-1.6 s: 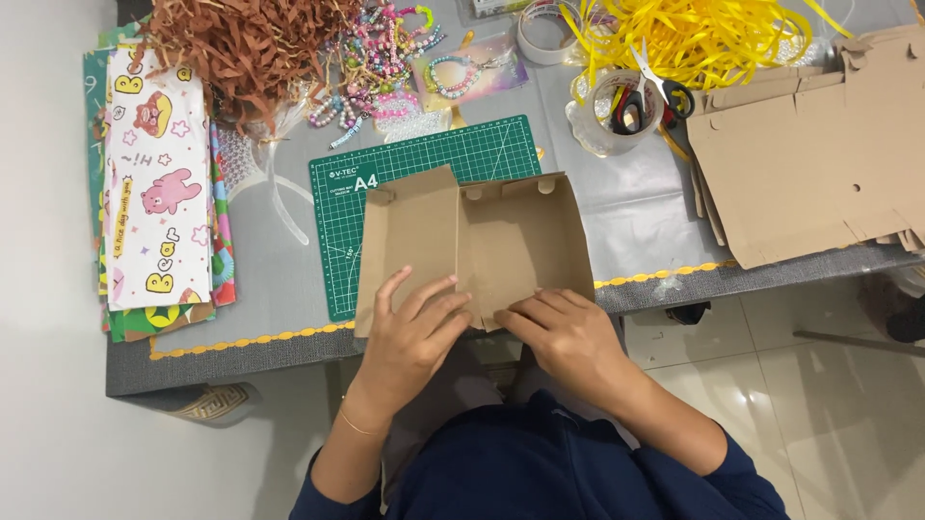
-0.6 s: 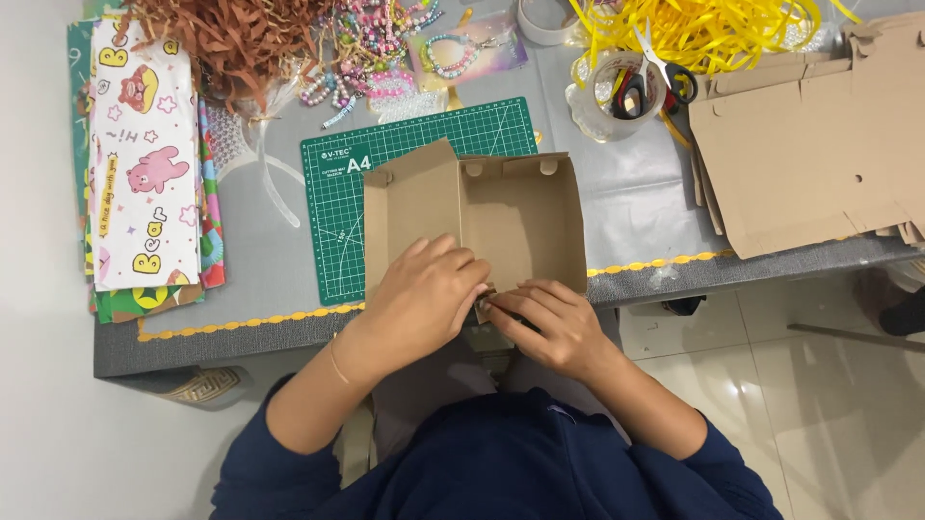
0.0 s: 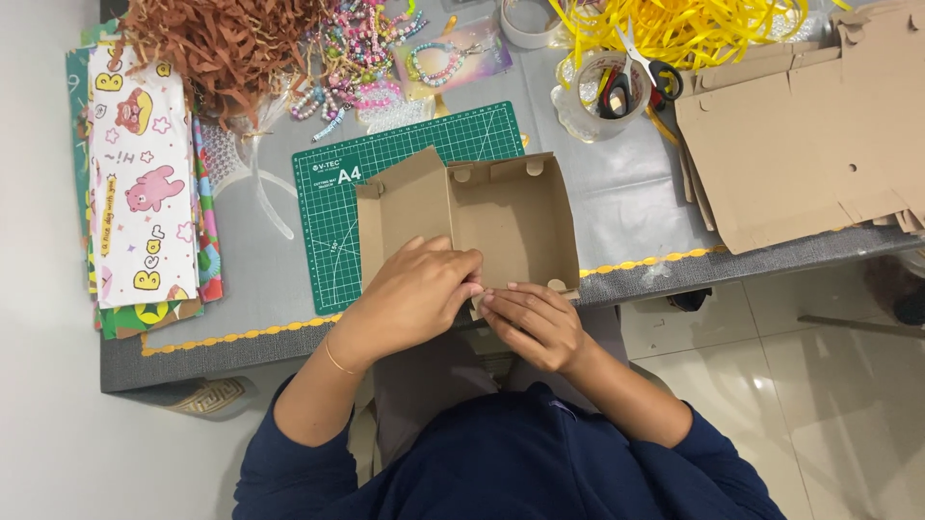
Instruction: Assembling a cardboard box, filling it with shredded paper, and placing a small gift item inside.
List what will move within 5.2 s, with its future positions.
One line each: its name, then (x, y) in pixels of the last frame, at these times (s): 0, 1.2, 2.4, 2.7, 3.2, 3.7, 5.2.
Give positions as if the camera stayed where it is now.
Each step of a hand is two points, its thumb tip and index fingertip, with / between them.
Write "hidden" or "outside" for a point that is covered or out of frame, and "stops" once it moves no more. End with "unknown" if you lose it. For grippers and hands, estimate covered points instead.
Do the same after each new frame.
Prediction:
left hand: (472, 290)/(471, 291) (447, 321)/(452, 302) (420, 344)/(395, 346) (424, 346)/(406, 341) (418, 339)/(417, 350) (412, 348)/(422, 343) (484, 344)/(488, 348)
right hand: (483, 306)/(488, 322) (486, 292)/(469, 278) (453, 358)/(435, 349) (446, 356)/(443, 358) (444, 354)/(439, 353) (446, 347)/(439, 346) (514, 337)/(517, 331)

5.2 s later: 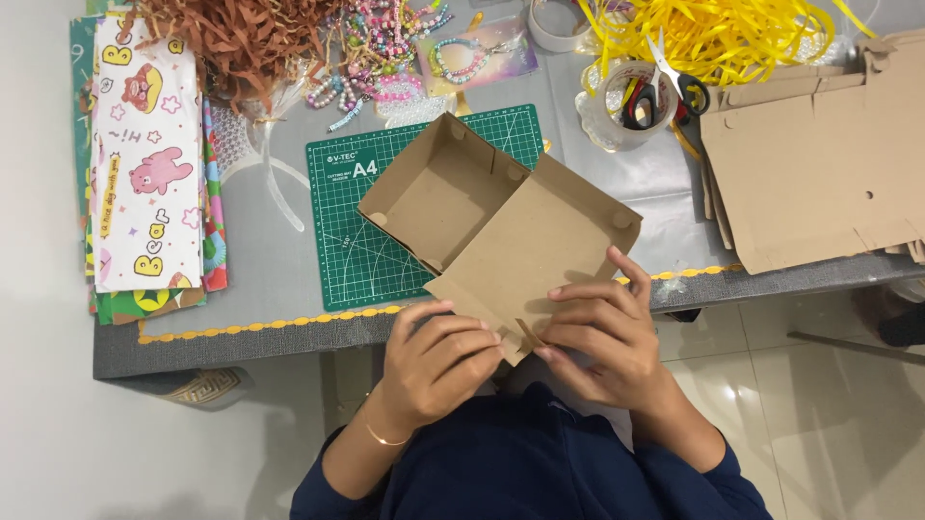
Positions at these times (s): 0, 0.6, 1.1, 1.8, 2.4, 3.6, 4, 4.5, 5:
brown cardboard box with hinged lid: (500, 231) (499, 231) (499, 231) (498, 221) (476, 225) (482, 190) stops
left hand: (503, 353)/(506, 356) (507, 342)/(517, 353) (502, 339)/(516, 356) (506, 326)/(519, 326) (497, 313)/(485, 288) (409, 268)/(393, 211) (419, 269)/(388, 208) (242, 46)/(182, 19) (260, 68)/(211, 31)
right hand: (534, 347)/(537, 341) (526, 342)/(525, 335) (525, 342)/(522, 337) (521, 347)/(521, 347) (588, 277)/(577, 288) (529, 291)/(558, 219) (526, 288)/(565, 203) (585, 218)/(617, 161) outside

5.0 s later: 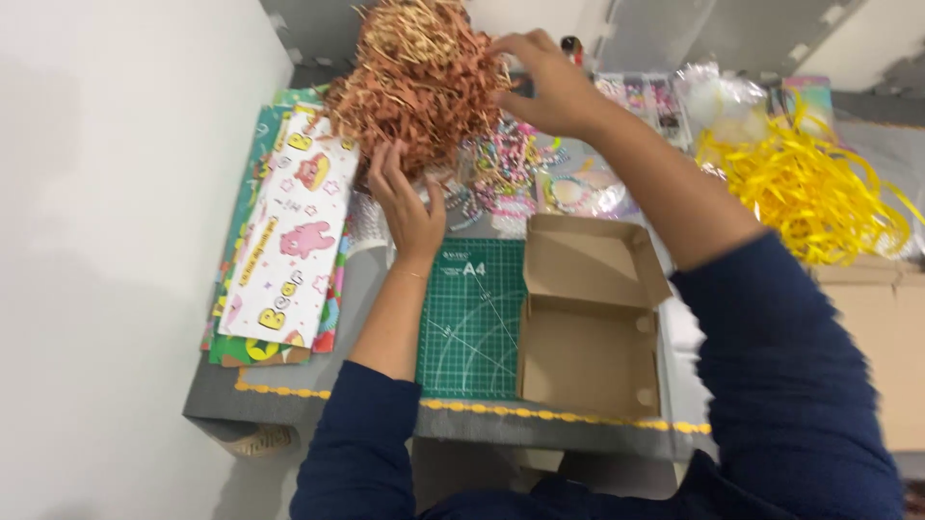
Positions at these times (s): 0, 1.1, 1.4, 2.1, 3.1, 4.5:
handful of brown shredded paper: (426, 43) (529, 98) (562, 116) (590, 349) (581, 358) (589, 358)
left hand: (425, 175)/(400, 143) (454, 181)/(405, 141) (452, 182)/(405, 146) (476, 215)/(476, 200) (597, 444)/(595, 415) (602, 408)/(553, 371)

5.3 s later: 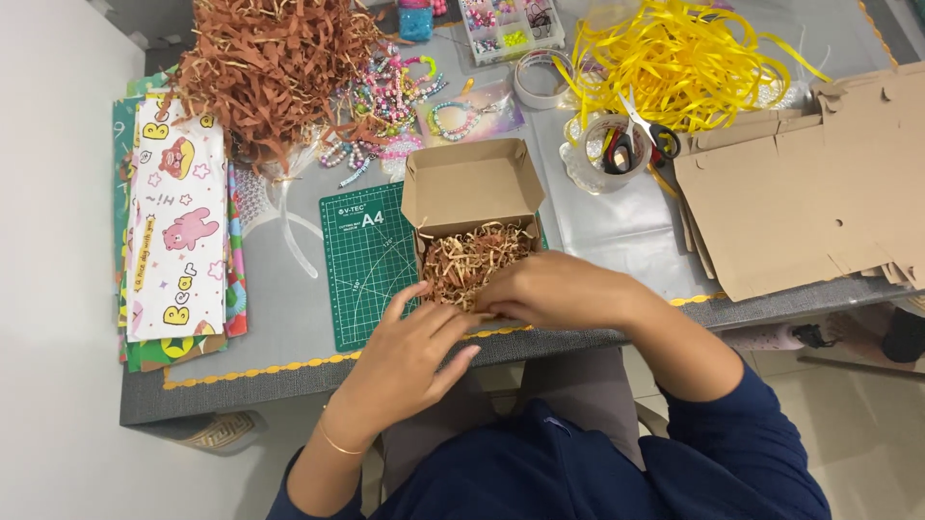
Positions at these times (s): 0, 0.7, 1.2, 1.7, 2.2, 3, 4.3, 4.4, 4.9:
handful of brown shredded paper: (474, 263) (492, 274) stops
bead bracelet in clear packet with pastel card: (470, 116) (470, 116) (470, 116) (470, 116) (471, 109) (535, 16) (491, 261) stops
left hand: (477, 349)/(477, 327) (428, 294)/(384, 243) (393, 254)/(361, 212) (327, 125)/(288, 97) (404, 157)/(419, 142) (379, 152)/(402, 138) (441, 262)/(429, 267) (441, 260)/(424, 257) (414, 215)/(403, 223)
right hand: (493, 312)/(476, 310) (544, 268)/(564, 205) (582, 229)/(565, 189) (583, 95)/(583, 84) (527, 126)/(527, 106) (600, 36)/(606, 27) (522, 228)/(522, 217) (522, 236)/(527, 225) (551, 166)/(553, 165)

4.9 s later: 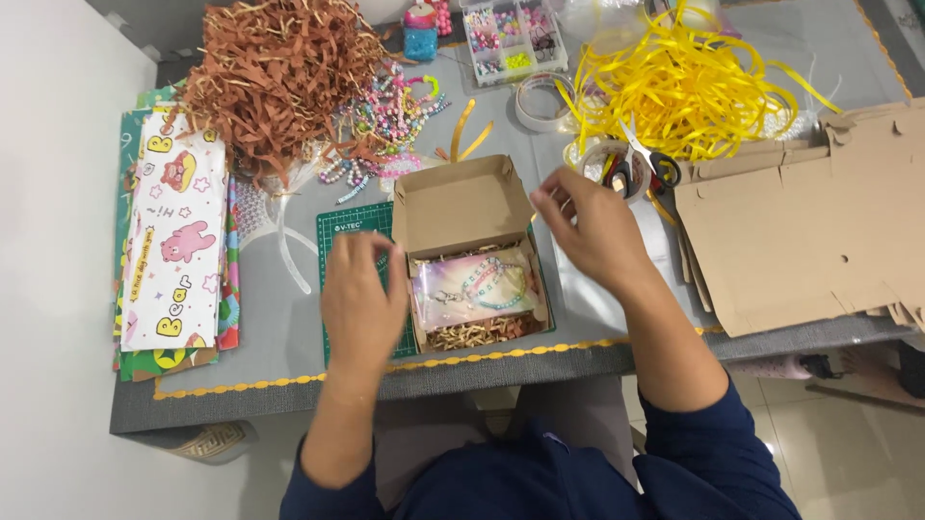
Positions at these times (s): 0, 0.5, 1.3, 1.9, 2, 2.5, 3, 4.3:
brown cardboard box with hinged lid: (470, 254) (470, 254) (480, 297) (479, 301) (477, 302) (475, 302) (478, 299) (474, 294)
left hand: (396, 247)/(387, 254) (392, 264)/(383, 228) (419, 360)/(428, 329) (419, 365)/(429, 338) (420, 366)/(426, 342) (421, 363)/(426, 344) (435, 360)/(424, 342) (452, 358)/(421, 339)
right hand: (536, 201)/(540, 199) (542, 229)/(530, 209) (560, 328)/(541, 299) (558, 332)/(541, 307) (554, 346)/(536, 314) (555, 335)/(538, 316) (557, 332)/(544, 317) (517, 340)/(534, 315)

